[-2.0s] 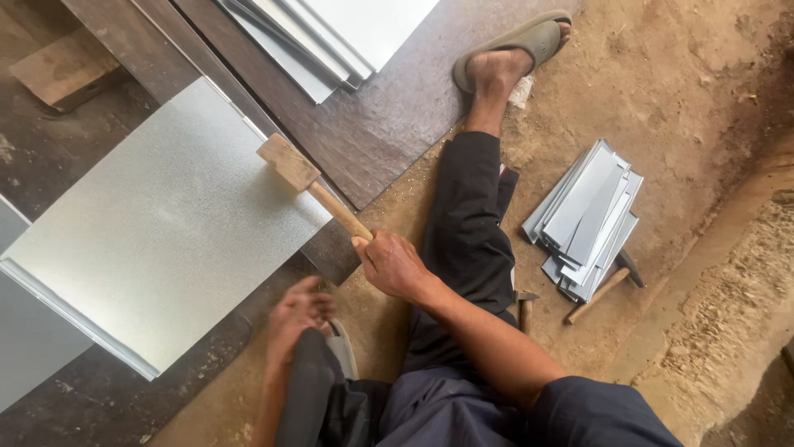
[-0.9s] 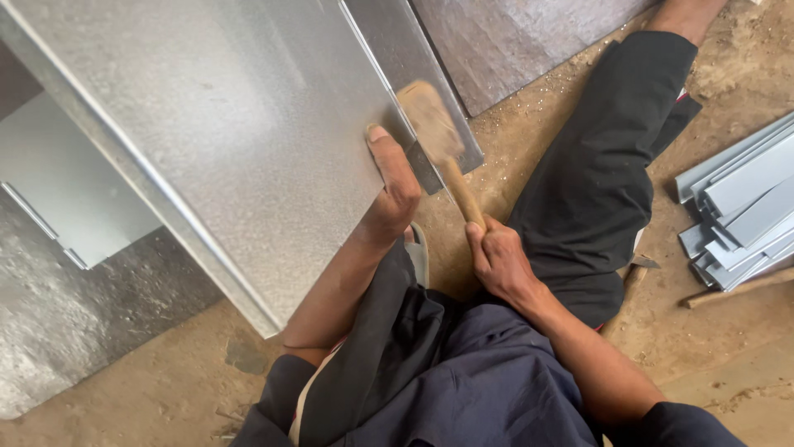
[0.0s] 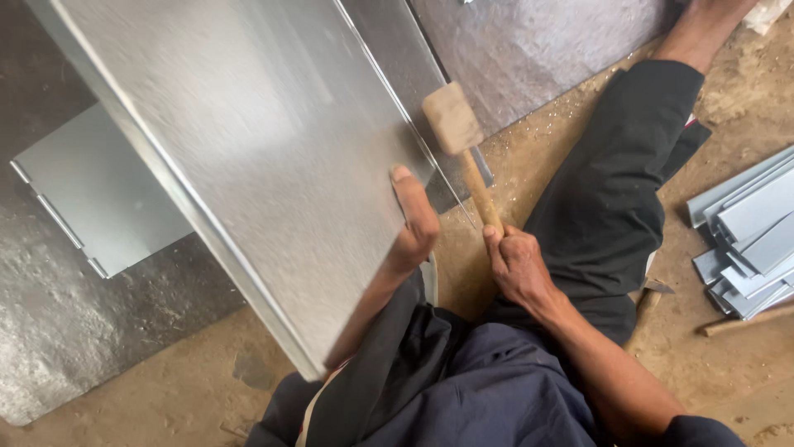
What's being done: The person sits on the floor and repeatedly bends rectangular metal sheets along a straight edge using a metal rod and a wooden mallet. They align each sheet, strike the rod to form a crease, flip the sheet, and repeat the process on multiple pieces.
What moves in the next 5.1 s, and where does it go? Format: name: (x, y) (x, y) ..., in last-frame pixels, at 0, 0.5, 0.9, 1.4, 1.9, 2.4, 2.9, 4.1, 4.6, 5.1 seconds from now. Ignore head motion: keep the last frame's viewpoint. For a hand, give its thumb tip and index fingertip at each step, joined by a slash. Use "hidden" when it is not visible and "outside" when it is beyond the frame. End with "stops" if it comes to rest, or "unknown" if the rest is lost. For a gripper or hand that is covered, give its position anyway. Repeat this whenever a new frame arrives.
wooden mallet: (466, 156) (450, 114) (466, 151) (456, 129) (423, 79) (407, 70) (383, 8) (360, 10) (380, 48) (439, 139)
metal sheet with long folded flange: (254, 143) (259, 144) (257, 169) (260, 157) (284, 143) (294, 138) (282, 109) (225, 123) (228, 131) (251, 151)
left hand: (397, 173)/(390, 166) (402, 179)/(397, 173) (406, 187)/(402, 183) (408, 186)/(404, 184) (410, 182)/(410, 184) (407, 177)/(404, 174) (406, 177)/(412, 180) (394, 185)/(392, 183) (394, 194)/(390, 191) (395, 198)/(390, 194)
right hand: (487, 226)/(497, 249) (471, 193)/(477, 213) (477, 210)/(480, 225) (473, 202)/(474, 214) (451, 166)/(459, 188) (443, 161)/(454, 185) (422, 106)/(436, 136) (400, 94)/(420, 123) (422, 133)/(438, 159) (461, 201)/(471, 217)

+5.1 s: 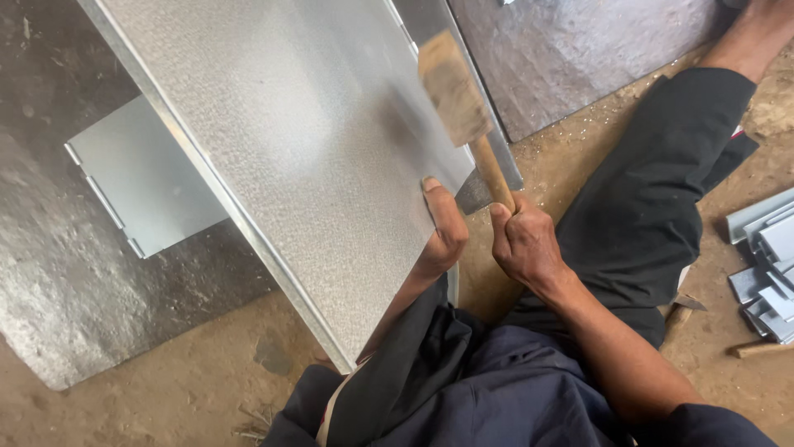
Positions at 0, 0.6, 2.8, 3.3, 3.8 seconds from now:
wooden mallet: (476, 137) (515, 142) (502, 126) (527, 163) (546, 137)
metal sheet with long folded flange: (298, 137) (257, 133) (263, 130) (274, 137) (255, 109)
thin metal rod: (435, 57) (435, 57) (435, 57) (435, 57) (424, 86)
left hand: (431, 192)/(426, 188) (362, 192)/(362, 187) (441, 111)/(397, 21) (440, 108)/(399, 35) (475, 114)/(481, 54)
right hand: (495, 199)/(503, 217) (535, 212)/(541, 239) (526, 196)/(530, 222) (548, 224)/(545, 245) (561, 166)/(579, 150)

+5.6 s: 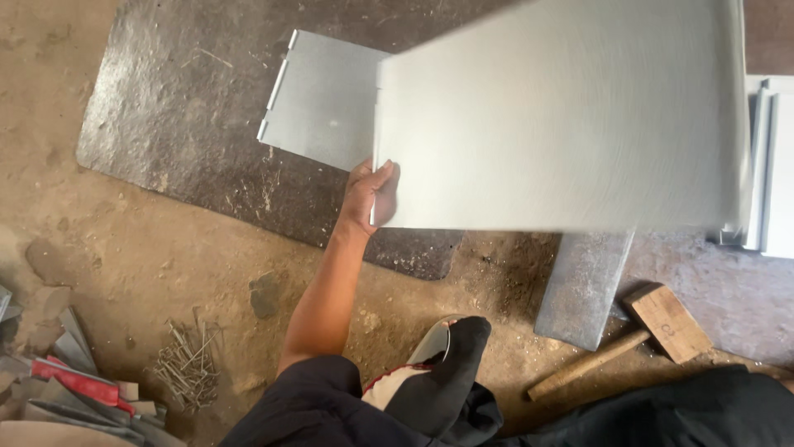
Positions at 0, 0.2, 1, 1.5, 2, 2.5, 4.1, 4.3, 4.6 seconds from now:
wooden mallet: (639, 335) (639, 335) (639, 335) (639, 335) (639, 335) (639, 335) (594, 352) (609, 339) (620, 302)
metal sheet with three folded tabs: (564, 130) (501, 205) (508, 206) (493, 202) (503, 201) (497, 207) (485, 207) (484, 207) (489, 202)
thin metal rod: hidden (711, 333) (631, 277) (585, 245) (605, 226) (589, 261) (597, 263) (597, 263) (599, 256)
left hand: (390, 169)/(393, 170) (399, 197)/(401, 195) (580, 253)/(597, 240) (592, 204)/(595, 179) (589, 252)/(626, 212) (593, 256)/(610, 236) (594, 239)/(609, 226) stops

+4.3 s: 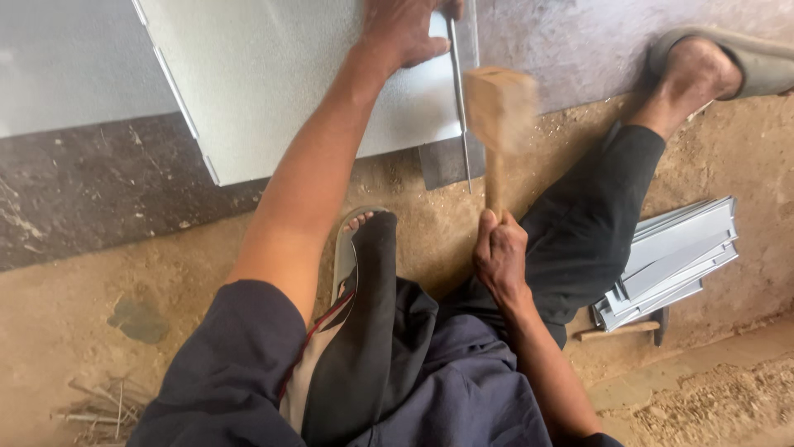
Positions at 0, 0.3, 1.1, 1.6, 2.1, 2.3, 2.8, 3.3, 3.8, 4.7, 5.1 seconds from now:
wooden mallet: (496, 151) (494, 106) (537, 150) (493, 159) (508, 137) (506, 109) outside outside (497, 9) outside outside
metal sheet with three folded tabs: (304, 68) (305, 58) (312, 61) (313, 51) (312, 50) (310, 51) stops
thin metal rod: (457, 72) (459, 57) (470, 63) (453, 29) (443, 29) (451, 14) outside outside (439, 4) outside outside
left hand: (441, 46)/(454, 20) (441, 46)/(451, 16) (449, 49)/(457, 20) (440, 45)/(451, 15) (445, 46)/outside (453, 40)/(443, 32) (456, 55)/(442, 29) (457, 59)/(444, 36) (459, 56)/(444, 53) (455, 54)/(443, 28) (455, 56)/(444, 28)
right hand: (488, 210)/(486, 231) (490, 185)/(490, 213) (510, 217)/(487, 242) (482, 212)/(479, 232) (494, 200)/(487, 230) (498, 182)/(488, 209) (484, 61)/(483, 93) (490, 55)/(492, 94) (488, 115)/(490, 147) (496, 44)/(480, 86) (485, 47)/(479, 92)

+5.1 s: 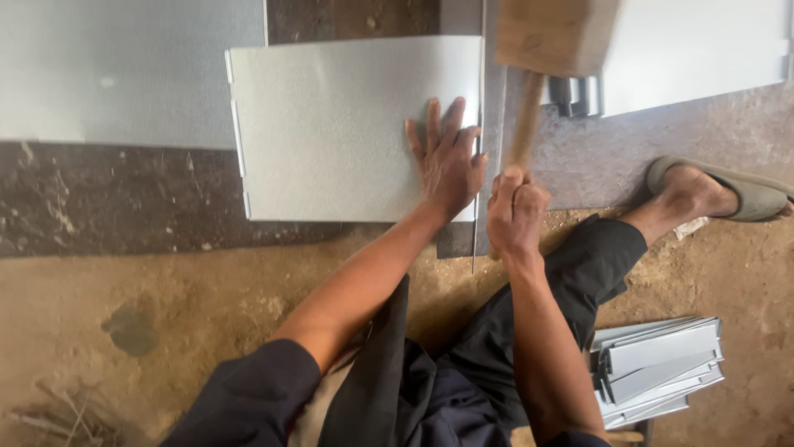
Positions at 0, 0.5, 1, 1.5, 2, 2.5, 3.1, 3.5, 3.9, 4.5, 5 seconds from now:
wooden mallet: (536, 77) (523, 141) (504, 146) (503, 183) (503, 204) (512, 139) (581, 137) (523, 168) (524, 224) (520, 222) (521, 150)
thin metal rod: (479, 127) (483, 147) stops
left hand: (481, 158)/(475, 135) (477, 166)/(474, 137) (452, 173)/(462, 80) (456, 175)/(464, 80) (458, 177)/(466, 77) (456, 171)/(464, 75) (459, 169)/(468, 73) (458, 172)/(467, 77) (460, 174)/(466, 83) (462, 173)/(467, 74) (459, 170)/(467, 73)
right hand: (508, 160)/(498, 192) (508, 214)/(503, 241) (495, 227)/(494, 254) (495, 259)/(492, 279) (493, 269)/(487, 290) (501, 219)/(498, 244) (533, 210)/(508, 231) (515, 245)/(498, 269) (502, 277)/(494, 296) (507, 287)/(496, 302) (508, 229)/(500, 257)

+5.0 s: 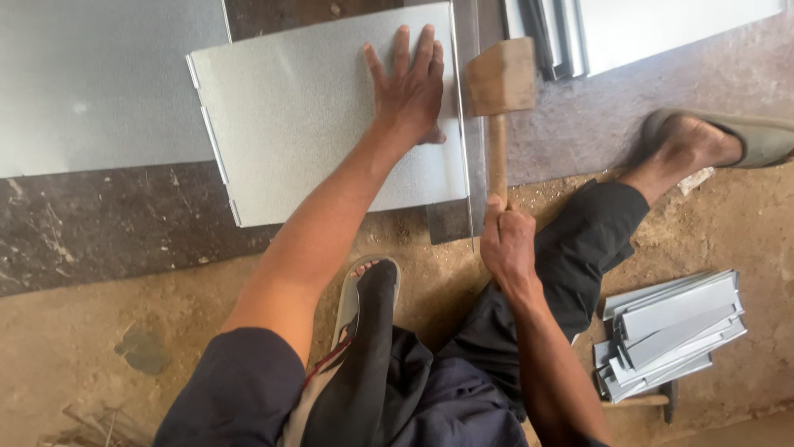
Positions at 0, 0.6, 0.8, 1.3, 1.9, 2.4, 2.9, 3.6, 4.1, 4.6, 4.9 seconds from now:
wooden mallet: (498, 117) (521, 73) (504, 61) (486, 94) (493, 170) (495, 221) (503, 247) (492, 256) (492, 181) (494, 126) (495, 90)
metal sheet with three folded tabs: (333, 117) (336, 119) (335, 118) (346, 116) (268, 108) (414, 158) (435, 171) (548, 167) (421, 163) (429, 152) (426, 138)
left hand: (440, 147)/(433, 45) (441, 145)/(435, 44) (441, 147)/(436, 44) (436, 231)/(434, 221) (388, 204)/(384, 207) (470, 208)/(464, 207) (482, 209)/(482, 202) (531, 241)/(477, 175) (466, 214)/(461, 205) (478, 214)/(476, 205) (473, 215)/(474, 206)
right hand: (494, 201)/(490, 230) (496, 158)/(492, 188) (494, 151)/(493, 185) (487, 169)/(491, 199) (485, 242)/(479, 260) (491, 287)/(487, 306) (496, 302)/(488, 312) (488, 292)/(479, 309) (485, 265)/(477, 282) (486, 215)/(481, 240) (486, 185)/(477, 206)

